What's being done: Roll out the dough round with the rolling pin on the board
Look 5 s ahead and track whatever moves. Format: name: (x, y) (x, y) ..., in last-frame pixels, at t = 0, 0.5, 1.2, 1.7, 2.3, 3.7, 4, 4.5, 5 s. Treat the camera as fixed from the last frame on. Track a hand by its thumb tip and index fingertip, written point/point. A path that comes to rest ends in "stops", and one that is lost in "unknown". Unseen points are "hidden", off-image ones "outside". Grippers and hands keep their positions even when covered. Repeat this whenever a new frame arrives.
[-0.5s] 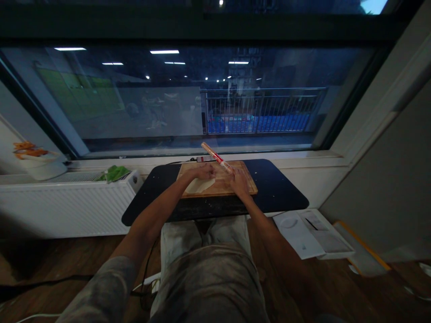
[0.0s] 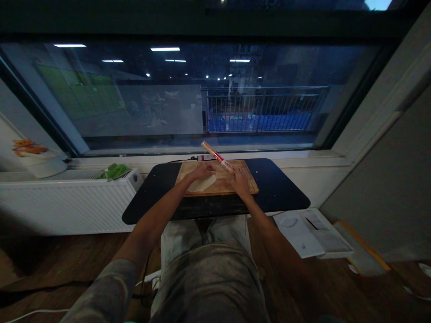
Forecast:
wooden rolling pin with red label: (220, 159) (216, 165) (209, 170) (205, 171) (206, 169) (206, 172) (205, 177) (205, 176) (205, 182)
left hand: (214, 172)/(214, 172) (193, 173)/(193, 172) (189, 167)/(190, 165) (188, 165)/(191, 166) (188, 165)/(190, 165) (191, 166)/(193, 168) (191, 167)/(194, 170) (191, 169)/(193, 170) (189, 171)/(193, 168)
right hand: (232, 171)/(230, 166) (230, 174)/(228, 169) (215, 167)/(212, 166) unknown

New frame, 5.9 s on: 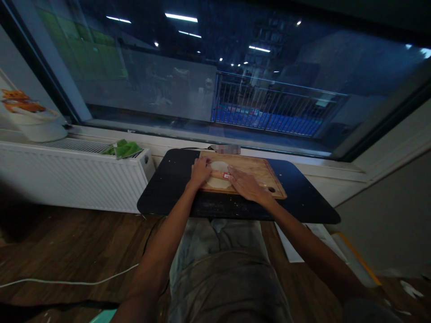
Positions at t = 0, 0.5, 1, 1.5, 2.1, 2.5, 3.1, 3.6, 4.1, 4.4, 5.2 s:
right hand: (228, 177)/(225, 168) (230, 187)/(228, 172) (232, 179)/(227, 169) (229, 184)/(225, 167) (225, 186)/(223, 168) (224, 184)/(217, 172) (223, 187)/(221, 188) (226, 186)/(224, 190) (225, 184)/(227, 188) (225, 186)/(226, 188) (228, 190)/(224, 191)

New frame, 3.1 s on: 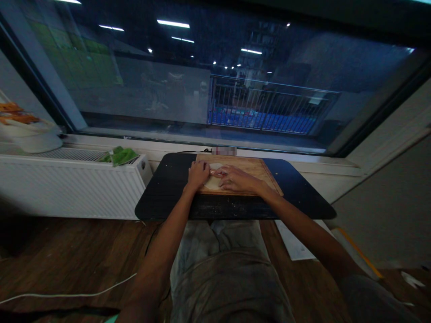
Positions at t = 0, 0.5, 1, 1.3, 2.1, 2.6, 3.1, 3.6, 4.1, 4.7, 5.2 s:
wooden rolling pin with red label: (225, 175) (225, 175) (226, 175) (226, 176) (226, 176) (228, 176) (227, 177) (227, 177) (226, 182) (228, 186) (227, 188)
left hand: (206, 164)/(208, 166) (206, 164)/(208, 166) (207, 164)/(208, 166) (206, 164)/(208, 167) (206, 164)/(208, 166) (206, 165)/(208, 166) (207, 164)/(208, 166) (206, 165)/(209, 166) (199, 161)/(206, 162) (189, 157)/(197, 159) (189, 156)/(196, 159)
right hand: (221, 189)/(218, 190) (223, 188)/(222, 192) (222, 186)/(224, 189) (222, 188)/(223, 190) (225, 192)/(221, 192) (228, 193)/(222, 195) (225, 193)/(223, 196) (224, 171)/(220, 167) (217, 175)/(217, 166) (215, 181)/(217, 170) (214, 187)/(217, 174)

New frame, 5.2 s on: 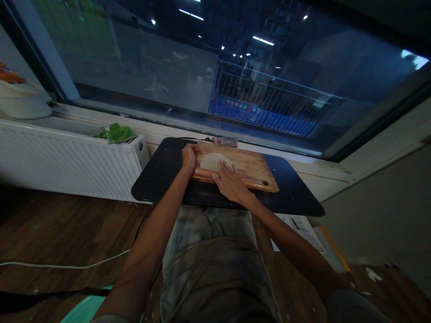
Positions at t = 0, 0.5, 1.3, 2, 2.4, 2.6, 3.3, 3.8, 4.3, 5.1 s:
wooden rolling pin with red label: (226, 178) (225, 175) (225, 176) (228, 165) (244, 163) (243, 163) (243, 165) (238, 165) (240, 155) (228, 162)
left hand: (191, 142)/(197, 146) (191, 143)/(198, 146) (192, 141)/(198, 146) (205, 153)/(206, 148) (207, 157)/(209, 150) (209, 158)/(210, 151) (209, 156)/(208, 152) (207, 155)/(208, 152) (210, 156)/(209, 157) (206, 148)/(206, 148)
right hand: (213, 175)/(217, 162) (214, 170)/(214, 158) (213, 173)/(213, 160) (227, 168)/(223, 162) (236, 162)/(236, 156) unknown

